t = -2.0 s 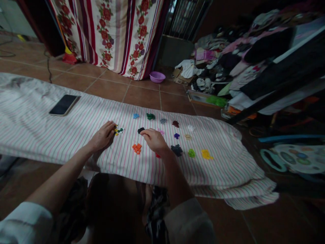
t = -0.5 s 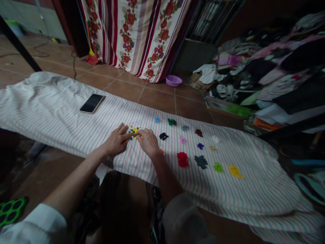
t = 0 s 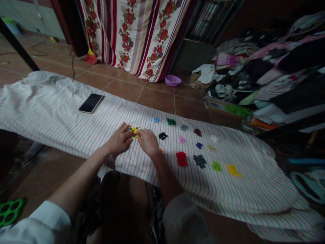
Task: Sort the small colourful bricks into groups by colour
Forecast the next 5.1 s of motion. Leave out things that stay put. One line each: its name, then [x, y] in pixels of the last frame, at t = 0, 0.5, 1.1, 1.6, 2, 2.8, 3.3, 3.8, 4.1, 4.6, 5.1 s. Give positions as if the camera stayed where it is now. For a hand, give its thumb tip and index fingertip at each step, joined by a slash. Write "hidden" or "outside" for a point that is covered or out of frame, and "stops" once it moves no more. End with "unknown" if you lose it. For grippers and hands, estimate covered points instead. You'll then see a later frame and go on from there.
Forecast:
small orange brick: hidden hidden hidden hidden hidden [139, 131] [156, 144] [157, 147] hidden hidden hidden
left hand: [131, 139]/[136, 136] [133, 139]/[135, 137] [130, 135]/[135, 133] [127, 137]/[132, 137] [127, 137]/[134, 135] [128, 138]/[131, 136] [128, 137]/[132, 136] [131, 136]/[135, 134] [130, 141]/[130, 131] stops
right hand: [139, 136]/[136, 135] [138, 137]/[137, 138] [137, 136]/[136, 135] [135, 135]/[132, 134] [134, 135]/[131, 132] [140, 133]/[137, 132] [159, 145]/[155, 146] [162, 148]/[155, 148] [161, 144]/[155, 144] [148, 135]/[141, 131] [146, 134]/[142, 130]

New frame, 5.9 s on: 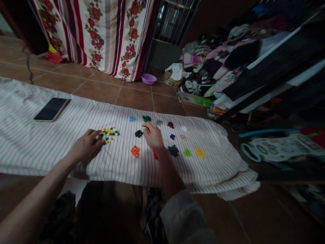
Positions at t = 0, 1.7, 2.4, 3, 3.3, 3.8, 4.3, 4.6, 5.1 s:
small white brick: hidden hidden hidden hidden hidden [115, 131] [121, 131] [153, 126] [170, 129]

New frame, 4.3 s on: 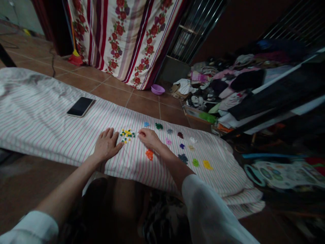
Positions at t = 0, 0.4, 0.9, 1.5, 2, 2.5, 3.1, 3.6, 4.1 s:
small white brick: [138, 134] [167, 134] [180, 138] [196, 144] hidden hidden hidden hidden hidden
small white brick: hidden hidden hidden hidden hidden hidden [131, 131] [132, 131] [138, 130]
right hand: [140, 135]/[138, 136] [168, 136]/[166, 135] unknown

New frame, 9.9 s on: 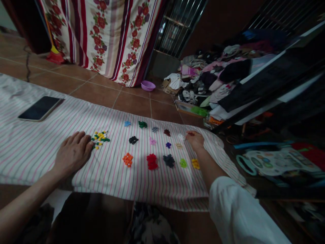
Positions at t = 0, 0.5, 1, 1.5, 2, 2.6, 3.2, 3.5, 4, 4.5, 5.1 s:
small white brick: hidden hidden hidden hidden hidden [105, 135] [112, 130] [134, 128] [182, 137] [184, 139] hidden
left hand: [93, 144]/[91, 138] [93, 144]/[91, 138] [91, 144]/[91, 138] [87, 145]/[90, 137] stops
right hand: [187, 136]/[186, 134] [185, 137]/[185, 135] [179, 135]/[177, 133] [132, 135]/[127, 135] [109, 135]/[107, 135] [106, 137]/[104, 135] [114, 132]/[112, 131] [136, 131]/[135, 130] [183, 138]/[183, 137] [186, 137]/[187, 136] [160, 131]/[160, 130]

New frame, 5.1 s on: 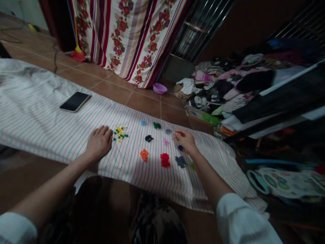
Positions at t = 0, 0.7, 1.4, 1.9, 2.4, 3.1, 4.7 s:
small green brick: hidden [127, 134] [153, 125] hidden hidden hidden hidden
small green brick: hidden hidden hidden hidden hidden [125, 134] [159, 129]
right hand: [175, 133]/[174, 132] [130, 136]/[126, 134] [154, 128]/[152, 126] unknown

